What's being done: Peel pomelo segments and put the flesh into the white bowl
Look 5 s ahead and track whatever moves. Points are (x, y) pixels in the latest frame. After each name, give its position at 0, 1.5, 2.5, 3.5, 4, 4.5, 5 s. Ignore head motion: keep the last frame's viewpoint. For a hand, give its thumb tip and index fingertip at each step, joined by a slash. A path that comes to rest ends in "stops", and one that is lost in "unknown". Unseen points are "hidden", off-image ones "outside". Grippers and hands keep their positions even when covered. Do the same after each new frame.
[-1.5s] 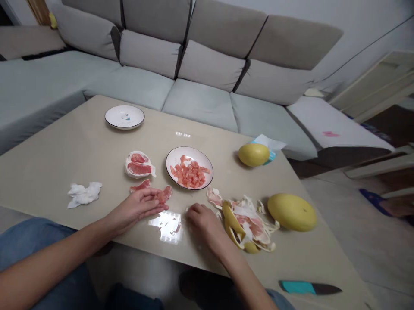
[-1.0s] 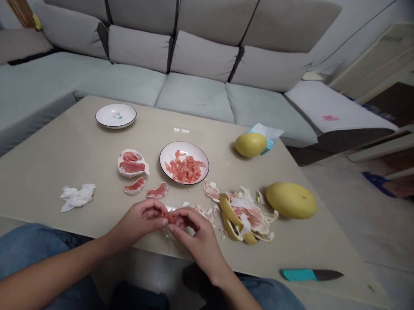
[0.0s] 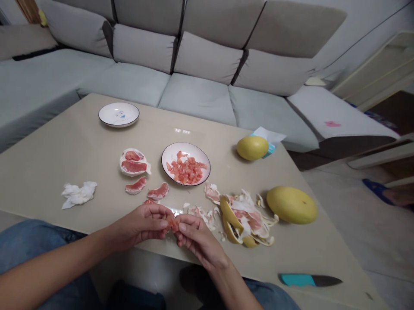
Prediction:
pink pomelo flesh piece with membrane: (172, 223) (162, 220) (158, 216) (158, 215) (156, 214) (153, 212) (160, 224)
left hand: (171, 223)/(173, 219) (173, 225)/(169, 220) (170, 221)/(166, 218) (168, 220)/(165, 216) (166, 215)/(163, 213) (166, 219)/(165, 215) (173, 232)/(169, 228)
right hand: (179, 226)/(173, 225) (169, 225)/(171, 222) (182, 220)/(179, 213) (180, 226)/(178, 218) (191, 197)/(190, 191) (172, 215)/(165, 208) (174, 230)/(171, 236)

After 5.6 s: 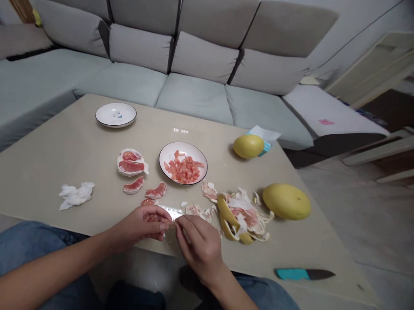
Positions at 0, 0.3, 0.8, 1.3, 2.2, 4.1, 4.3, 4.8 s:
pink pomelo flesh piece with membrane: (160, 223) (164, 227) (163, 229) (166, 235) (167, 206) hidden hidden hidden
left hand: (170, 227)/(170, 221) (169, 220)/(172, 218) (171, 226)/(169, 227) (170, 241)/(168, 241) (170, 198)/(174, 198) (182, 174)/(183, 169) (180, 165)/(179, 160) (179, 160)/(182, 154)
right hand: (180, 228)/(171, 221) (178, 230)/(170, 227) (175, 233)/(171, 236) (169, 243)/(171, 247) (212, 212)/(209, 211) (211, 207)/(210, 213) stops

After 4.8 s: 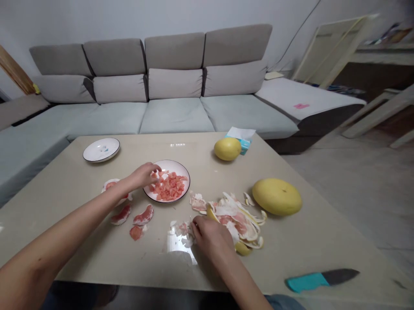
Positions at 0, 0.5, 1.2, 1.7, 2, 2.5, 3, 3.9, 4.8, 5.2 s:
pink pomelo flesh piece with membrane: hidden hidden hidden (152, 241) (143, 251) (150, 253) (148, 248) (149, 249) (151, 251) (154, 255)
left hand: (159, 181)/(162, 173) (165, 190)/(175, 185) (167, 167)/(167, 165) (155, 225)/(164, 224) (143, 221)/(159, 226) (150, 246)/(161, 229) (147, 248)/(150, 245) (147, 253)/(147, 251) (147, 254)/(150, 253) (150, 258)/(151, 258)
right hand: (195, 222)/(195, 229) (194, 223)/(195, 231) (196, 226)/(194, 229) (174, 232)/(167, 232) (153, 256)/(145, 240) (158, 255)/(146, 242) (155, 254)/(150, 253) (155, 250)/(148, 251) (154, 251)/(149, 252) (158, 254)/(154, 260)

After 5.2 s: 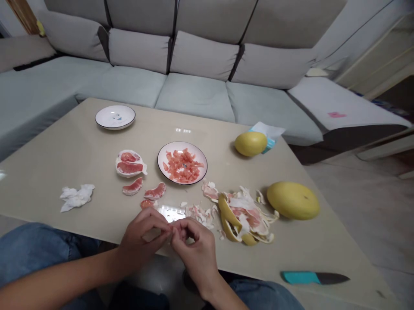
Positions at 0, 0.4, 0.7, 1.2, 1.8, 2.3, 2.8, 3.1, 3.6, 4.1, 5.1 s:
pink pomelo flesh piece with membrane: (172, 230) (168, 225) (168, 226) (169, 229) (164, 224) (163, 231) (166, 229) (162, 224) (165, 221) (169, 228) (170, 229)
left hand: (167, 232)/(170, 232) (168, 227)/(165, 224) (163, 227)/(166, 221) (167, 231)/(168, 226) (166, 226)/(170, 212) (165, 238)/(169, 202) (165, 231)/(172, 222) (167, 233)/(164, 219) (168, 228)/(165, 219) (167, 231)/(171, 230) (170, 233)/(166, 223)
right hand: (175, 230)/(172, 235) (174, 224)/(170, 226) (175, 227)/(170, 227) (178, 230)/(173, 236) (180, 222)/(171, 219) (166, 235)/(160, 228) (176, 233)/(167, 224) (172, 231)/(169, 230) (176, 227)/(172, 224) (176, 230)/(171, 228) (179, 234)/(175, 240)

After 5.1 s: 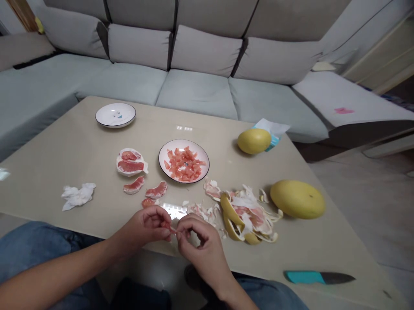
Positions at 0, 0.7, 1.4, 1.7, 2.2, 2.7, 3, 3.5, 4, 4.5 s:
pink pomelo flesh piece with membrane: (171, 229) (167, 226) (168, 224) (166, 225) (167, 224) (160, 225) (157, 226) (150, 227) (150, 223) (155, 199)
left hand: (172, 233)/(168, 223) (170, 234)/(169, 222) (169, 228)/(170, 217) (172, 226)/(172, 222) (172, 221)/(166, 226) (172, 226)/(171, 228) (173, 230)/(169, 233) (172, 236)/(166, 227) (172, 225)/(167, 226) (172, 200)/(170, 203)
right hand: (181, 234)/(177, 240) (175, 229)/(171, 231) (178, 223)/(179, 231) (178, 218)/(174, 222) (173, 223)/(170, 227) (172, 222)/(168, 224) (173, 226)/(171, 230) (174, 225)/(172, 231) (174, 223)/(174, 233) (196, 210)/(192, 213)

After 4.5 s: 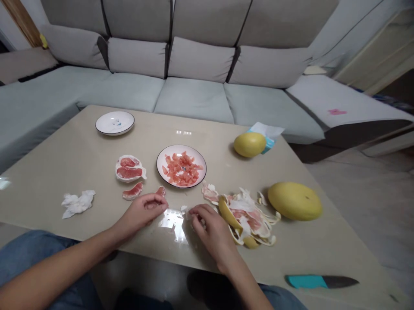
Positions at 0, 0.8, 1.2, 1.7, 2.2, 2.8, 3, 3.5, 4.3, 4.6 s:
pink pomelo flesh piece with membrane: (153, 205) (176, 168) (177, 173) (199, 205) (193, 216) (191, 211) (187, 206) hidden hidden hidden
left hand: (169, 205)/(168, 208) (182, 157)/(185, 161) (181, 165)/(183, 166) (200, 203)/(201, 199) (193, 219)/(192, 212) (184, 202)/(191, 202) (189, 192)/(194, 194) (188, 153)/(190, 155) (145, 213)/(155, 206) (147, 215)/(153, 209)
right hand: (194, 215)/(189, 218) (204, 213)/(199, 207) (205, 212)/(198, 199) (202, 212)/(203, 201) (197, 221)/(193, 214) (199, 215)/(192, 209) (206, 207)/(200, 198) (210, 208)/(204, 203) (188, 219)/(183, 223) (186, 220)/(181, 223)

